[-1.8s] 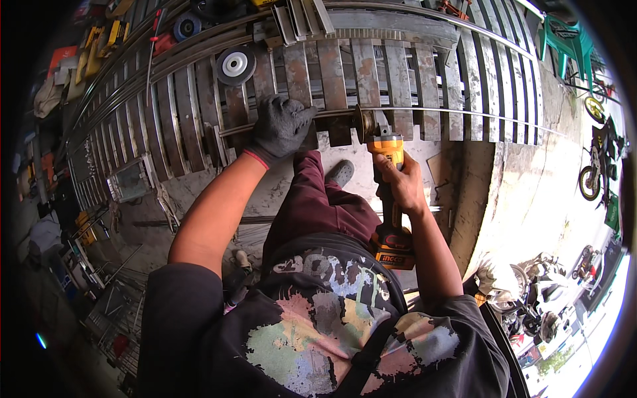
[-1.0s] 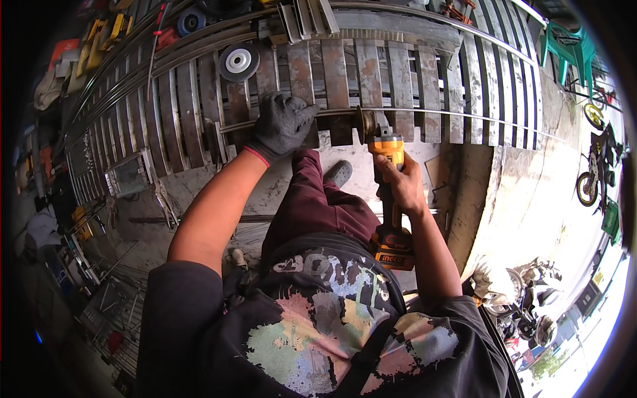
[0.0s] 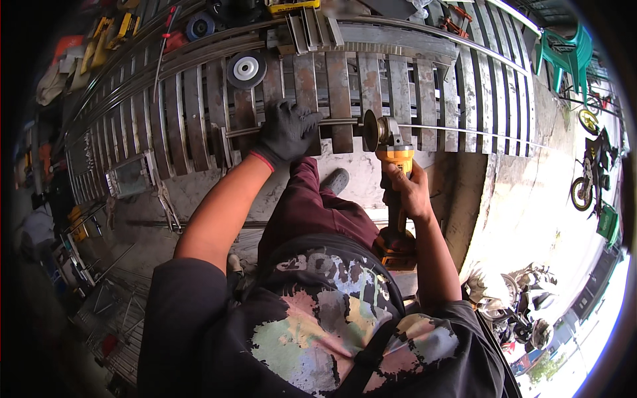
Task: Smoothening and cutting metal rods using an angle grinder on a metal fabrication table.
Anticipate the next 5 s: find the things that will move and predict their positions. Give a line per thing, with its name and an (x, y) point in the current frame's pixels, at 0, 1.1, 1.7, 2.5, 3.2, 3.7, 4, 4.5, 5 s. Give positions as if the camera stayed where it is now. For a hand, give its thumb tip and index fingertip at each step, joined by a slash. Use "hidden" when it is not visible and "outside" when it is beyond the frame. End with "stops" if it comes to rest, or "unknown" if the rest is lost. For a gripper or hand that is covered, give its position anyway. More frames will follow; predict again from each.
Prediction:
orange and black cordless angle grinder: (397, 185) (473, 227) (419, 199) (235, 263) (244, 286) (252, 284) (297, 267) (335, 254) (306, 306)
short cut piece of steel rod: (292, 125) (291, 101) (207, 189) (152, 280) (169, 267) (164, 258) (145, 269) (161, 244) (163, 285)
left hand: (313, 129)/(320, 116) (329, 89)/(322, 85) (215, 192)/(226, 195) (161, 281)/(176, 275) (172, 268)/(179, 263) (171, 259)/(169, 262) (149, 271)/(143, 270) (153, 261)/(172, 224) (148, 282)/(172, 266)
right hand: (388, 165)/(387, 164) (465, 224)/(495, 200) (397, 207)/(424, 151) (229, 281)/(210, 212) (238, 294)/(231, 247) (245, 291)/(240, 244) (275, 275)/(306, 219) (311, 262)/(367, 212) (282, 309)/(327, 271)

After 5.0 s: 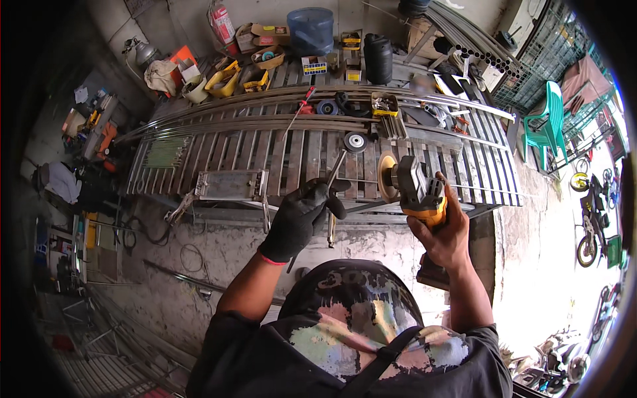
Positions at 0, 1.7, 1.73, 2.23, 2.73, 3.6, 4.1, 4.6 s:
orange and black cordless angle grinder: (426, 213) (451, 209) (449, 206) (439, 224) (424, 255) (417, 296) (404, 288) hidden
short cut piece of steel rod: (320, 202) (320, 210) (316, 213) (220, 219) (171, 184) (181, 168) stops
left hand: (323, 184)/(342, 185) (332, 204)/(333, 201) (329, 207)/(329, 202) (231, 226)/(236, 209) (176, 190)/(176, 190) (174, 175)/(166, 169) (175, 173)/(168, 173) (176, 178)/(166, 175)
right hand: (411, 221)/(439, 174) (452, 191)/(434, 192) (454, 188)/(436, 194) (445, 214)/(430, 218) (414, 265)/(417, 259) (399, 311)/(401, 312) (394, 296)/(396, 296) unknown

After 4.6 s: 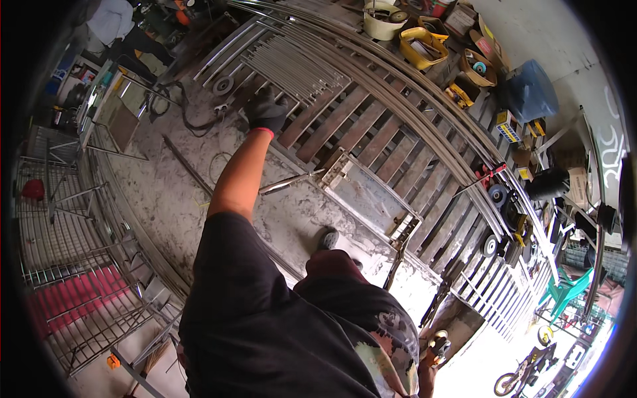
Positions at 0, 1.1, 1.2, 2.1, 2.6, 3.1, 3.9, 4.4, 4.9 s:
orange and black cordless angle grinder: hidden (423, 292) (420, 283) (386, 309) (372, 342) (378, 383) (428, 396) (436, 382) (417, 383)
long thin steel rod: (491, 304) (491, 304) (491, 304) (491, 304) (491, 304) (491, 304) (507, 325) (504, 319) (489, 299)
left hand: (281, 99)/(267, 85) (265, 70)/(247, 57) (268, 70)/(251, 58) (260, 64)/(243, 48) (364, 148)/(371, 140) (440, 289)/(436, 285) (483, 296)/(485, 290) (485, 278)/(484, 274) (457, 250)/(456, 246)

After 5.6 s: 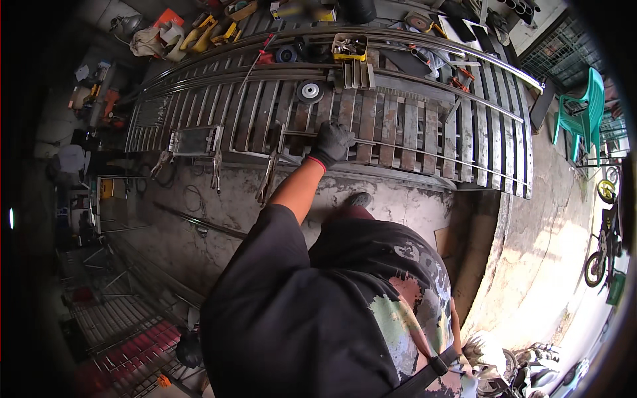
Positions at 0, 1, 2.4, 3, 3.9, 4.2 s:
orange and black cordless angle grinder: hidden (439, 290) (454, 266) (429, 225) (416, 208) (420, 204)
long thin steel rod: (423, 152) (438, 140) (407, 141) (411, 144) (399, 141) (397, 142)
left hand: (351, 142)/(346, 139) (316, 133)/(320, 125) (372, 139)/(368, 133) (360, 140)/(354, 137) stops
right hand: (454, 292)/(438, 290) (425, 297)/(429, 298) (467, 264)/(451, 262) (456, 208)/(427, 204) (435, 191)/(409, 193) (428, 188)/(414, 192)

